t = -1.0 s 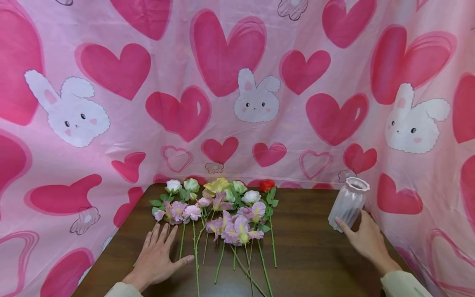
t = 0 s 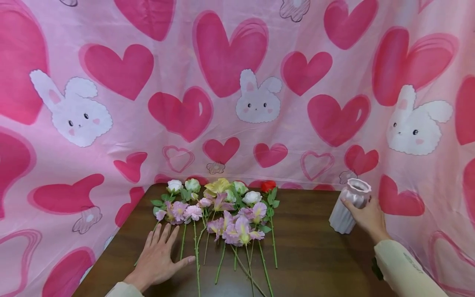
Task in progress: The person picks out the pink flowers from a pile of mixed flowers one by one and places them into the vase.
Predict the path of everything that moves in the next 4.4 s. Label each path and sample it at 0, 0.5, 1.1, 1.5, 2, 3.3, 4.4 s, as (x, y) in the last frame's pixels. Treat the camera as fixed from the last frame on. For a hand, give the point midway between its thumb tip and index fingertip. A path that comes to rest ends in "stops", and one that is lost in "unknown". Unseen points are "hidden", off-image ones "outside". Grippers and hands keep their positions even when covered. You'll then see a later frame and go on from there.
white ribbed vase: (348, 206) (349, 206) (347, 207) (342, 208) (334, 209) (310, 207) (308, 207)
right hand: (360, 198) (357, 200) (353, 202) (349, 204) (343, 205) (317, 202) (314, 208)

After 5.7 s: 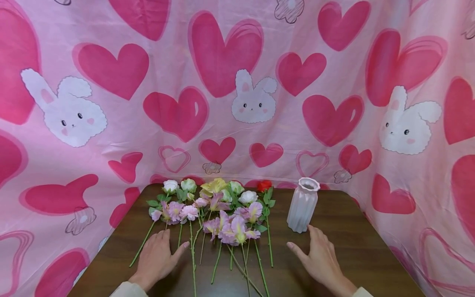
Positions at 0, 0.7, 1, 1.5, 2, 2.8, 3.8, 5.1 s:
pink and yellow iris stem: (169, 214) (169, 214) (169, 214) (169, 214) (167, 209) (182, 196) (207, 196) (242, 199)
left hand: (175, 240) (160, 253) (160, 257) (158, 260) (160, 256) (173, 248) (198, 247) (228, 252)
right hand: (301, 236) (300, 244) (300, 244) (300, 246) (299, 246) (295, 250) (288, 254) (282, 253)

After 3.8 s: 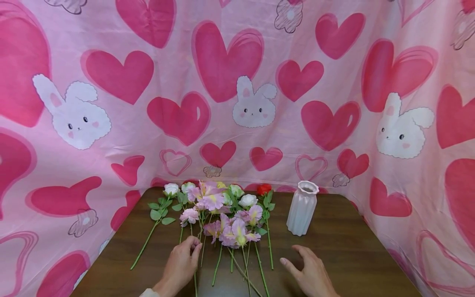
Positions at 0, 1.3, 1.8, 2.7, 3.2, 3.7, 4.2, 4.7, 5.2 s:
pink and yellow iris stem: (209, 198) (243, 201) (253, 203) (266, 204) (274, 207) (280, 209) (283, 210) (289, 207) (299, 200)
left hand: (200, 249) (230, 254) (241, 256) (253, 256) (259, 258) (262, 260) (263, 261) (263, 260) (251, 259)
right hand: (288, 256) (282, 255) (279, 253) (273, 249) (269, 244) (265, 243) (267, 243) (272, 240) (282, 231)

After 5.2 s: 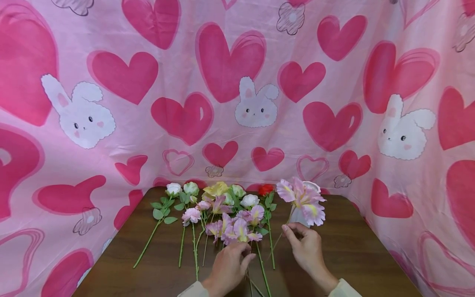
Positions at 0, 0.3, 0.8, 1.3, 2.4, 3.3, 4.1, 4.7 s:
pink and yellow iris stem: (301, 200) (306, 196) (314, 186) (327, 172) (357, 156) (326, 165) (308, 179) (310, 181)
left hand: (253, 258) (245, 259) (238, 258) (231, 259) (228, 260) (229, 261) (228, 262) (219, 259)
right hand: (284, 231) (289, 226) (299, 214) (310, 199) (333, 175) (316, 187) (317, 193) (316, 207)

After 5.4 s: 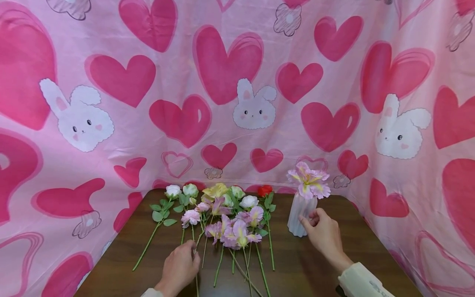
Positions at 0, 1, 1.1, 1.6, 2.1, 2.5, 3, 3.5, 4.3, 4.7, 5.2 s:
pink peony stem with bud: (192, 219) (192, 219) (192, 219) (194, 218) (195, 218) (195, 216) (196, 209) (199, 199) (213, 192) (224, 189) (236, 190)
left hand: (195, 256) (194, 275) (194, 274) (187, 273) (186, 269) (188, 272) (191, 263) (193, 255) (204, 252) (212, 251) (221, 252)
right hand: (307, 220) (304, 235) (304, 235) (302, 239) (303, 240) (303, 242) (303, 245) (302, 246) (300, 249) stops

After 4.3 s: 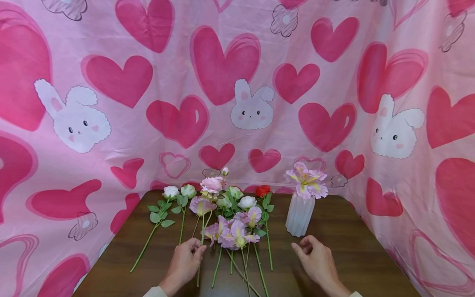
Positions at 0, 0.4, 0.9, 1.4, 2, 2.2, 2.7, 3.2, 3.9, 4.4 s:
pink peony stem with bud: (211, 192) (222, 190) (234, 190) (243, 190) (253, 191) (255, 191) (264, 193) (272, 197) (280, 199) (287, 202)
left hand: (202, 253) (210, 252) (219, 253) (227, 252) (234, 253) (236, 254) (242, 255) (247, 258) (253, 262) (258, 263)
right hand: (298, 249) (296, 250) (296, 250) (293, 251) (288, 253) (287, 254) (283, 254) (277, 254) (274, 255) (269, 255)

